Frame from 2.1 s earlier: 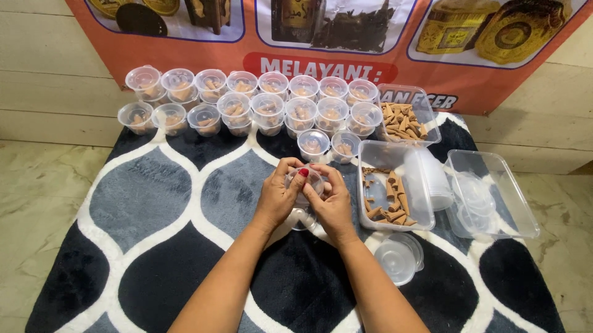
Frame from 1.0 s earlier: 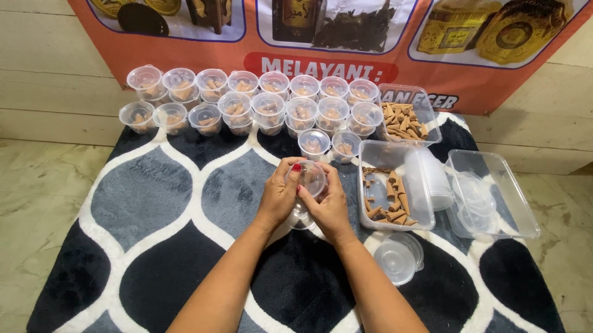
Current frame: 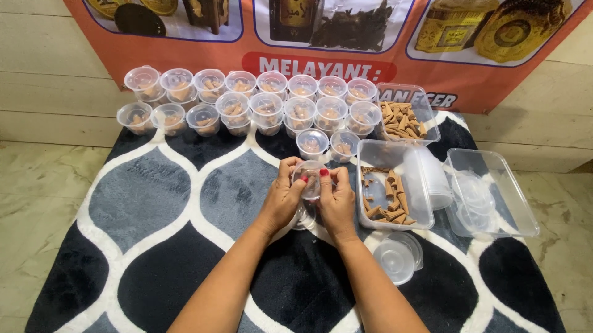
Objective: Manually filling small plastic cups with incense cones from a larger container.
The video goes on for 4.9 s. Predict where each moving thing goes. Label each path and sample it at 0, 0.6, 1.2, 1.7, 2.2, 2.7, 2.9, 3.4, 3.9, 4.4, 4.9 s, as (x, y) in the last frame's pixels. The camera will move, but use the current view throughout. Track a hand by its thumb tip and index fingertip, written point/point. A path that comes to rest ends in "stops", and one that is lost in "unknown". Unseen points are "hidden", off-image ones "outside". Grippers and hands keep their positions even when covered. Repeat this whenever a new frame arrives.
right hand: (327, 171)/(326, 180) (320, 170)/(317, 169) (316, 177)/(324, 171) (317, 172)/(323, 171) (318, 174)/(324, 175) (320, 171)/(321, 170) (307, 177)/(317, 168) (313, 175)/(322, 176) (318, 173)/(323, 167) (322, 172)/(322, 165) (316, 173)/(320, 167)

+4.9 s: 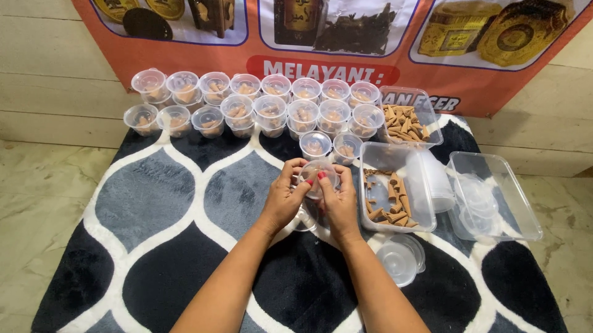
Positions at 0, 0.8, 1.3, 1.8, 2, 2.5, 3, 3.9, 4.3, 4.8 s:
left hand: (309, 183)/(308, 165) (310, 188)/(297, 164) (312, 189)/(303, 165) (314, 192)/(309, 161) (309, 184)/(310, 163) (310, 186)/(304, 165) (306, 181)/(304, 164) (312, 189)/(303, 166) (309, 182)/(306, 167) (300, 172)/(300, 166)

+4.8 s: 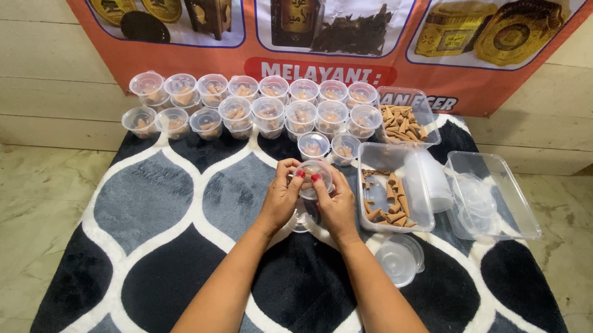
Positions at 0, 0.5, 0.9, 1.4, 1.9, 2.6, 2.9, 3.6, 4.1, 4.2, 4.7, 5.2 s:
left hand: (300, 173)/(299, 167) (307, 184)/(310, 165) (304, 179)/(310, 169) (307, 183)/(307, 167) (301, 172)/(303, 169) (283, 167)/(298, 169) (291, 169)/(306, 171) (308, 180)/(306, 165) (295, 169)/(301, 164) (303, 178)/(300, 164) stops
right hand: (314, 176)/(318, 162) (315, 175)/(319, 166) (314, 179)/(320, 172) (315, 179)/(320, 169) (319, 177)/(313, 166) (308, 199)/(310, 168) (299, 190)/(311, 170) (327, 171)/(319, 174) (310, 182)/(315, 169) (316, 177)/(324, 167) (319, 177)/(325, 178) (311, 182)/(313, 167)

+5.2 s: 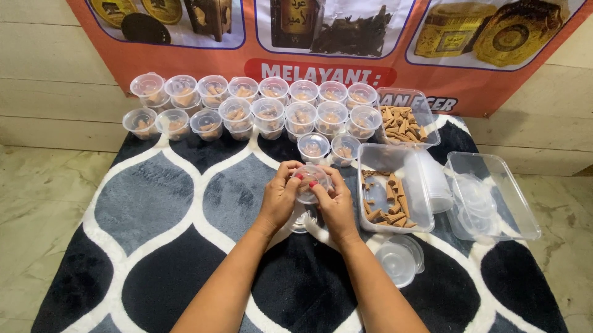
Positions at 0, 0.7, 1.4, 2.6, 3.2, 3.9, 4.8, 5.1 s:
left hand: (298, 177)/(304, 168) (303, 181)/(303, 167) (308, 189)/(300, 168) (303, 186)/(304, 170) (304, 184)/(307, 171) (301, 182)/(305, 166) (308, 184)/(305, 165) (312, 206)/(300, 161)
right hand: (311, 182)/(313, 168) (321, 177)/(319, 179) (320, 176)/(325, 175) (317, 178)/(323, 174) (312, 181)/(314, 171) (313, 178)/(316, 170) stops

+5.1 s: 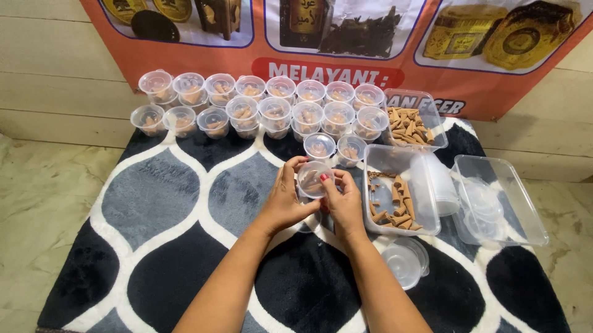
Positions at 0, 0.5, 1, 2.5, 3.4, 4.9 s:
lidded clear plastic cup of incense cones: (314, 180) (215, 138) (202, 121) (210, 111) stops
left hand: (318, 206)/(306, 160) (234, 150)/(195, 133) (218, 132)/(179, 116) (218, 145)/(211, 124) (304, 163)/(296, 149) (350, 245)/(331, 186)
right hand: (321, 174)/(324, 173) (322, 177)/(322, 173) (320, 181)/(320, 176) (322, 184)/(320, 180) (319, 195)/(315, 190) (471, 230)/(467, 225)

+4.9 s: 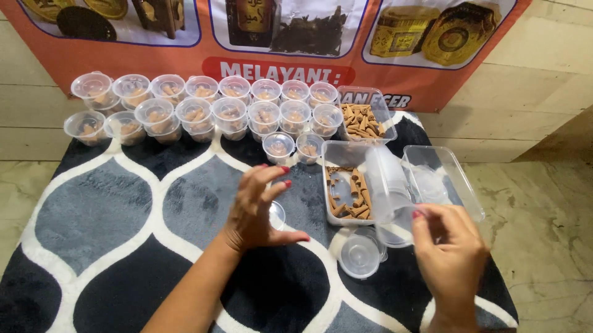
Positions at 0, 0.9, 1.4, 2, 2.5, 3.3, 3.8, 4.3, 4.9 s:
open clear plastic cup: (397, 227) (301, 219) (300, 222) (300, 227) (300, 228) (300, 226) (299, 226) (292, 224) (298, 223)
brown incense cone: hidden (339, 210) (339, 198) (297, 227) (299, 231) (296, 229) stops
brown incense cone: hidden hidden hidden hidden hidden hidden (309, 214) (288, 226) (290, 233)
left hand: (311, 240)/(287, 185) (302, 245)/(304, 197) (297, 246)/(306, 201) (297, 253)/(306, 209) (297, 255)/(308, 211) (296, 253)/(305, 206) (296, 253)/(304, 206) (293, 246)/(304, 207) (297, 252)/(305, 205)
right hand: (418, 214)/(414, 210) (347, 207)/(345, 208) (352, 206)/(346, 202) (305, 233)/(306, 233) (307, 235)/(313, 237) (363, 200)/(359, 204) (316, 214)/(316, 219) (292, 229)/(294, 233) (329, 185)/(327, 184)

